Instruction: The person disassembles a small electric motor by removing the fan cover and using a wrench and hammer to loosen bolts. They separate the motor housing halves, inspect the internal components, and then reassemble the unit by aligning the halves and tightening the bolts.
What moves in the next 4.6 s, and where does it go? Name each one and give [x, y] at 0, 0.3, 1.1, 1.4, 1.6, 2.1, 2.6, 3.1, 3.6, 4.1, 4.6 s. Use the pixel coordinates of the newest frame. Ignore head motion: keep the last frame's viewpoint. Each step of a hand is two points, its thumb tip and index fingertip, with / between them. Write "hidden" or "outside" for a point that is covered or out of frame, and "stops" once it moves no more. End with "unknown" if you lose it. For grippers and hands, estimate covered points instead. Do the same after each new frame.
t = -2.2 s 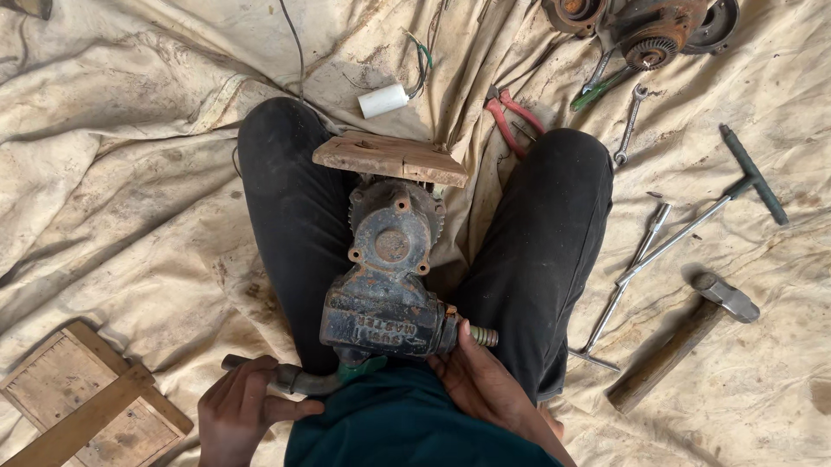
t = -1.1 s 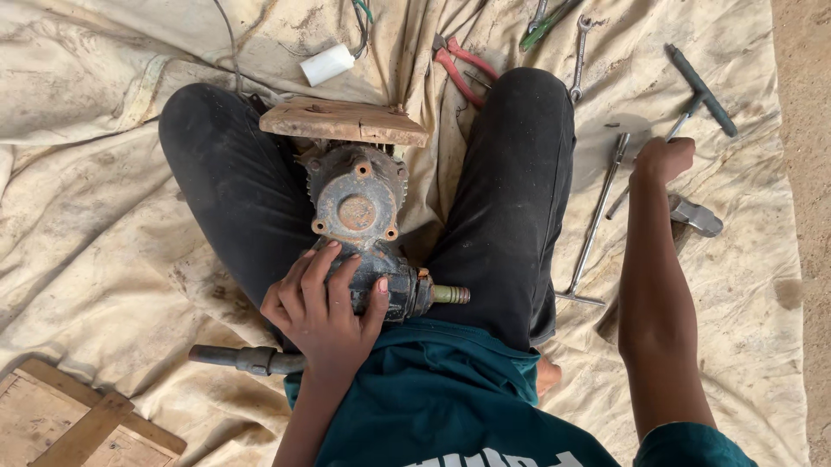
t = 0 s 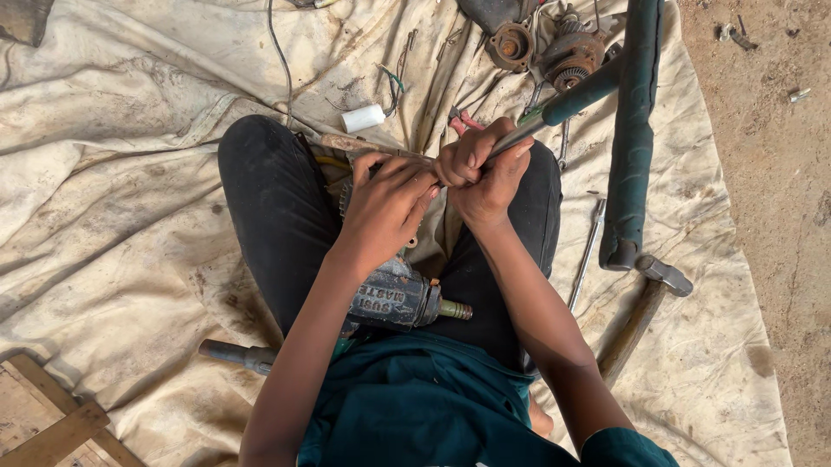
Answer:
green T-handle socket wrench: [552, 113] [524, 134] [520, 160] [643, 266] [511, 184] [547, 212] [536, 198] [516, 273] [491, 264] [524, 285] [511, 315]
rusty motor pump on wooden base: [387, 236] [386, 235] [389, 237] [389, 239] [396, 241] [417, 241] stops
left hand: [431, 191]/[434, 180] [431, 194]/[434, 184] [438, 195]/[435, 180] [433, 199]/[426, 189] [436, 207]/[428, 200] [343, 88]/outside [524, 131]/[488, 103] [497, 184]/[439, 171] [545, 396]/[505, 355] [578, 317]/[585, 287] [295, 311]/[307, 190]
right hand: [531, 147]/[481, 159] [514, 161]/[465, 172] [601, 96]/[603, 24] [513, 22]/[566, 24] [371, 85]/[461, 143] [450, 381]/[479, 256] [632, 402]/[538, 291] [650, 440]/[535, 378] [314, 185]/[437, 214] [425, 396]/[473, 352] [686, 214]/[569, 276]

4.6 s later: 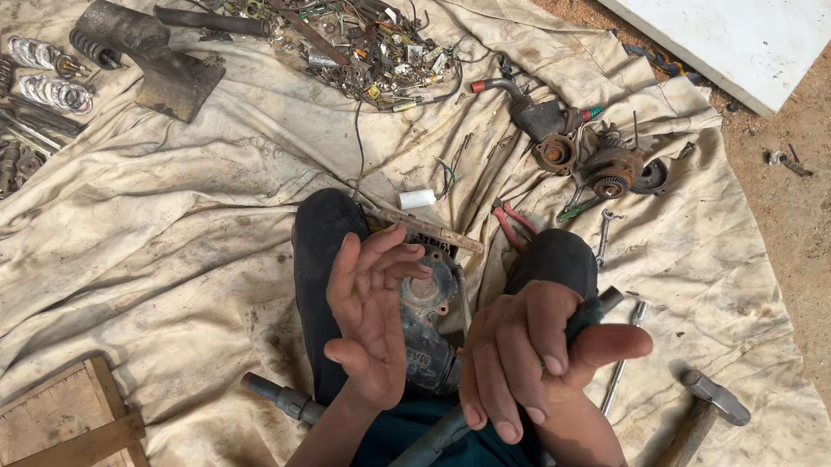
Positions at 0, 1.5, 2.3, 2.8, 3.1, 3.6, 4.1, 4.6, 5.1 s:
green T-handle socket wrench: [500, 383] [514, 232] [506, 215] [502, 241] [498, 219] [483, 235] [479, 228] [486, 230] [444, 259]
left hand: [330, 353]/[358, 257] [440, 214]/[447, 212] [534, 227]/[498, 196] [492, 255]/[509, 220] [535, 239]/[489, 217] [499, 232]/[475, 219] [473, 246]/[485, 226] [504, 286]/[516, 212] [503, 254]/[461, 221]
right hand: [671, 323]/[565, 363] [514, 235]/[541, 229] [471, 260]/[503, 242] [477, 253]/[479, 247] [468, 261]/[493, 239] [455, 260]/[473, 241] [464, 262]/[469, 251] [458, 266]/[469, 261] [445, 282]/[450, 263]

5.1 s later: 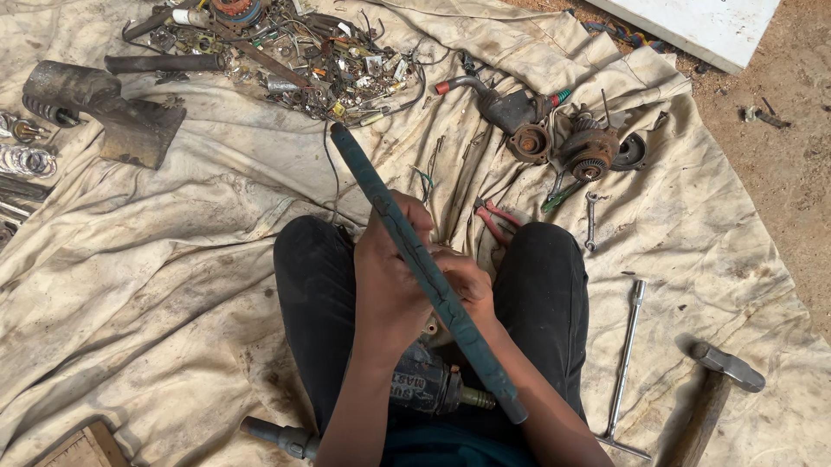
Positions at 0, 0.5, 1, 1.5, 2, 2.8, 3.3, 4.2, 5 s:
green T-handle socket wrench: [426, 272] [453, 277] [463, 253] [421, 286] [413, 281] [444, 260] [443, 252] [419, 308] [654, 190]
left hand: [481, 261]/[434, 233] [462, 299]/[452, 267] [449, 278]/[464, 236] [449, 292]/[443, 203] [446, 265]/[406, 258] [474, 278]/[442, 249] [458, 275]/[458, 241] [441, 310]/[443, 275] [459, 304]/[457, 273]
right hand: [432, 293]/[435, 273] [443, 293]/[445, 289] [454, 277]/[457, 253] [435, 295]/[435, 278] [426, 319]/[419, 278] [441, 301]/[447, 271] [444, 279]/[443, 260] [439, 300]/[434, 274] [615, 235]/[577, 212]

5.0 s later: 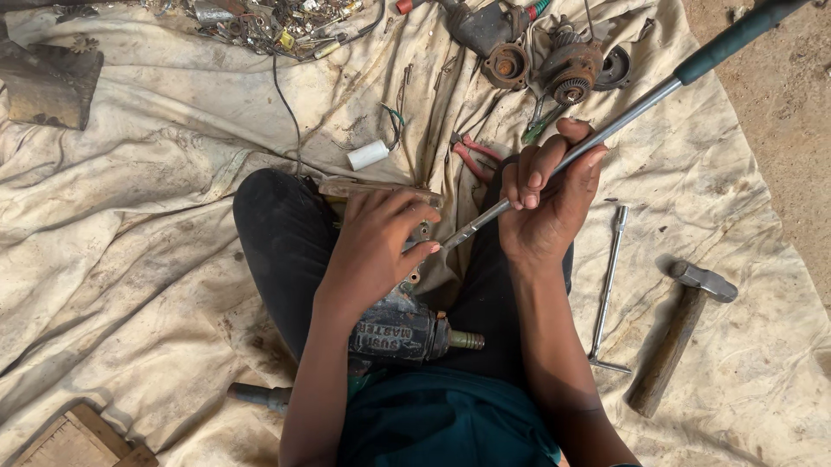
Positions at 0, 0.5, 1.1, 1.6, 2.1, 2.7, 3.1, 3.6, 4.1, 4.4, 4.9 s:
green T-handle socket wrench: [649, 100] [692, 133] [510, 55] [401, 107] [403, 142] [349, 222] [368, 184] [336, 243] [342, 222] [318, 288] [303, 255]
rusty motor pump on wooden base: [396, 272] [390, 274] [390, 269] [396, 265] [399, 263] [401, 261] [388, 272] [393, 267] [360, 282] stops
left hand: [441, 247]/[436, 214] [438, 260]/[437, 250] [332, 228]/[331, 211] [340, 222]/[346, 206] [367, 223]/[362, 206] [380, 221]/[370, 215] [368, 212]/[361, 199] [366, 214]/[352, 196] [129, 188]/[211, 122] [276, 125]/[352, 116] [305, 296]/[253, 262]
right hand: [605, 157]/[563, 134] [663, 164]/[632, 134] [469, 115]/[421, 126] [377, 164]/[352, 165] [379, 195]/[348, 193] [299, 273]/[291, 184] [327, 88]/[304, 65] [159, 167]/[266, 213] [173, 251]/[294, 235] [227, 403]/[311, 336] [394, 8]/[393, 180]

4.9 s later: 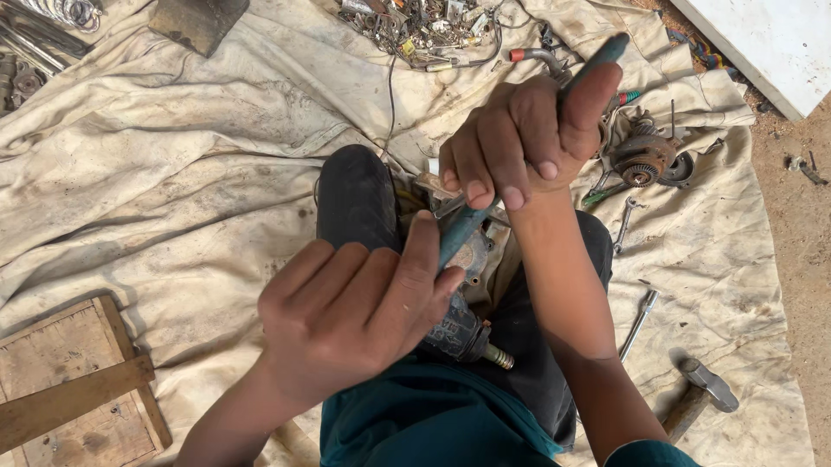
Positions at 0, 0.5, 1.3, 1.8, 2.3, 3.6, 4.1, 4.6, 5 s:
green T-handle socket wrench: [470, 218] [450, 221] [474, 214] [452, 212] [444, 192] [406, 204] [435, 201] [419, 184] [392, 222]
left hand: [480, 246]/[430, 209] [457, 216]/[434, 192] [445, 237]/[452, 225] [456, 205]/[431, 195] [437, 214]/[433, 200] [421, 232]/[421, 212] [437, 227]/[435, 211] [431, 231]/[436, 199] [432, 224]/[425, 203]
right hand: [629, 62]/[555, 186] [421, 220]/[380, 212] [539, 186]/[484, 183] [430, 224]/[446, 180] [437, 222]/[451, 160] [425, 228]/[433, 195] [440, 214]/[439, 185] [432, 210]/[437, 181] [414, 226]/[429, 200]

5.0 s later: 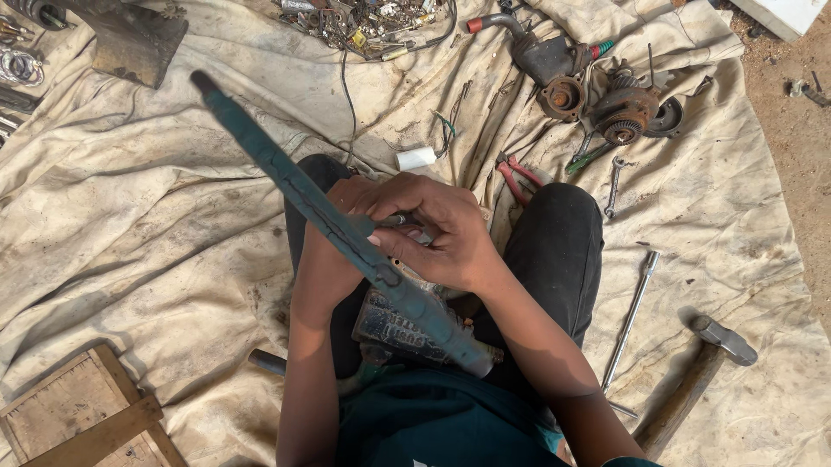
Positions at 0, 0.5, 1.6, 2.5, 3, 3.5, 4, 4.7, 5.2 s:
green T-handle socket wrench: [348, 236] [387, 195] [439, 205] [351, 227] [520, 103] [671, 66] [672, 70] [672, 79] [651, 220]
left hand: [396, 228]/[384, 208] [410, 216]/[389, 184] [415, 228]/[413, 209] [420, 207]/[382, 147] [397, 217]/[396, 199] [394, 225]/[398, 218] [396, 230]/[400, 221] [375, 220]/[349, 185] [420, 372]/[374, 298]
right hand: [369, 238]/[378, 209] [380, 219]/[382, 187] [373, 246]/[399, 161] [368, 237]/[374, 208] [525, 103]/[530, 75] [654, 86]/[641, 75] [658, 87]/[650, 84] [671, 88]/[643, 95] [672, 236]/[614, 223]

